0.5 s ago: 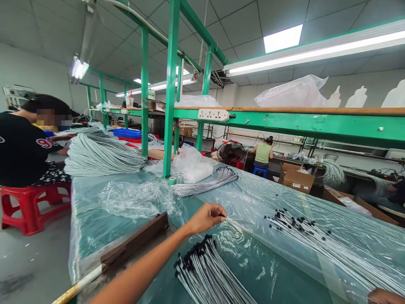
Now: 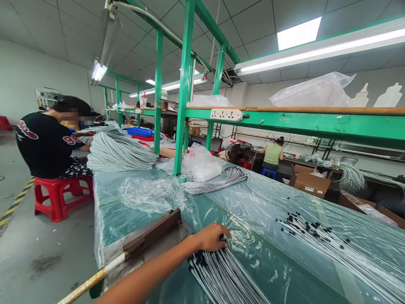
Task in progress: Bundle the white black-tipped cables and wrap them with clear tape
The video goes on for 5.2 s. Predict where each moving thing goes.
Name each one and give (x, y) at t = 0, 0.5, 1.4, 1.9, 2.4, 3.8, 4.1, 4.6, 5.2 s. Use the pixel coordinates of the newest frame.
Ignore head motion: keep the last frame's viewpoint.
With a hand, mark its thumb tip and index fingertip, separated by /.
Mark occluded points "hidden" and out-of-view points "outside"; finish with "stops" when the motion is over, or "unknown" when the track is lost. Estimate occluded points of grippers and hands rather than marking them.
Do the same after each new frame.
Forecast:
bundle of white black-tipped cables: (228, 280) (228, 285) (222, 277) (216, 279) (224, 279) (220, 274) (222, 281) (235, 262) (257, 294)
left hand: (228, 246)/(235, 242) (202, 254)/(203, 239) (201, 244)/(205, 236) (210, 228)/(219, 227) (217, 236)/(225, 235) unknown

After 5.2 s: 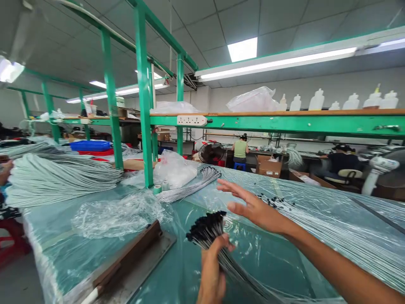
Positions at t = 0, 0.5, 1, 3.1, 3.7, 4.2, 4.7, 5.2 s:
bundle of white black-tipped cables: (231, 266) (230, 259) (223, 256) (235, 268) (221, 259) (222, 266) (254, 273) (266, 298)
left hand: (226, 233)/(223, 233) (231, 231)/(226, 233) (231, 235)/(227, 233) (221, 237)/(224, 230) (235, 249)/(234, 253) (224, 243)/(223, 238) (206, 221)/(205, 216) (215, 240)/(213, 243)
right hand: (226, 218)/(217, 191) (250, 251)/(240, 231) (223, 238)/(216, 244) (204, 244)/(195, 245) (202, 229)/(187, 223) (215, 215)/(207, 191) outside/(277, 290) outside

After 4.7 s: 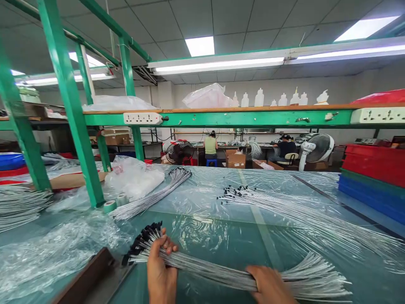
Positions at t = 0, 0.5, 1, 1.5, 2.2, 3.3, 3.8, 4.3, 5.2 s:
bundle of white black-tipped cables: (221, 274) (235, 293) (246, 292) (258, 283) (260, 282) (265, 279) (259, 288) (262, 296) (261, 295)
roll of clear tape: hidden hidden hidden hidden outside hidden (366, 282) (282, 248) (290, 282)
left hand: (167, 236)/(165, 231) (183, 252)/(181, 257) outside/(207, 289) (256, 288)/(257, 283) (261, 291)/(260, 280) (275, 292)/(258, 281) (262, 297)/(255, 271) (275, 302)/(263, 281) outside/(266, 270)
right hand: (257, 290)/(244, 280) (272, 303)/(265, 300) (273, 298)/(273, 300) (273, 290)/(275, 285) (274, 291)/(270, 279) unknown

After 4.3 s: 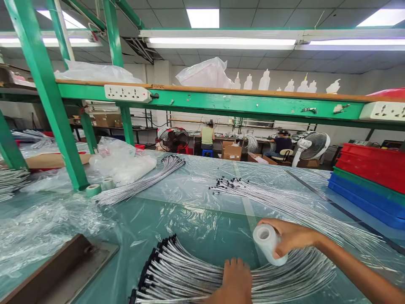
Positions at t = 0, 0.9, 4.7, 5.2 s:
bundle of white black-tipped cables: (244, 285) (243, 284) (249, 277) (248, 264)
roll of clear tape: (270, 243) (273, 277) hidden hidden
left hand: (255, 291)/(246, 270) outside/(250, 260) (248, 294)/(250, 291) (250, 289)/(249, 275)
right hand: (279, 259)/(261, 236) (291, 299)/(270, 283) unknown

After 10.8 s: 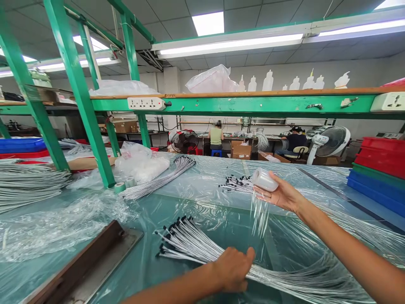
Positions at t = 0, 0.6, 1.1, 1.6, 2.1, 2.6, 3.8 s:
bundle of white black-tipped cables: (250, 270) (245, 255) (243, 229) (243, 205) (253, 212) (276, 276) (223, 288)
roll of clear tape: (265, 180) (279, 189) (260, 241) (246, 280) (262, 280) hidden (265, 204)
left hand: (246, 286)/(251, 252) (238, 264)/(241, 246) (240, 244)/(239, 238) (243, 222)/(248, 219) (254, 230)/(261, 227) (270, 297)/(281, 281) outside
right hand: (268, 173)/(260, 174) (288, 187)/(272, 181) unknown

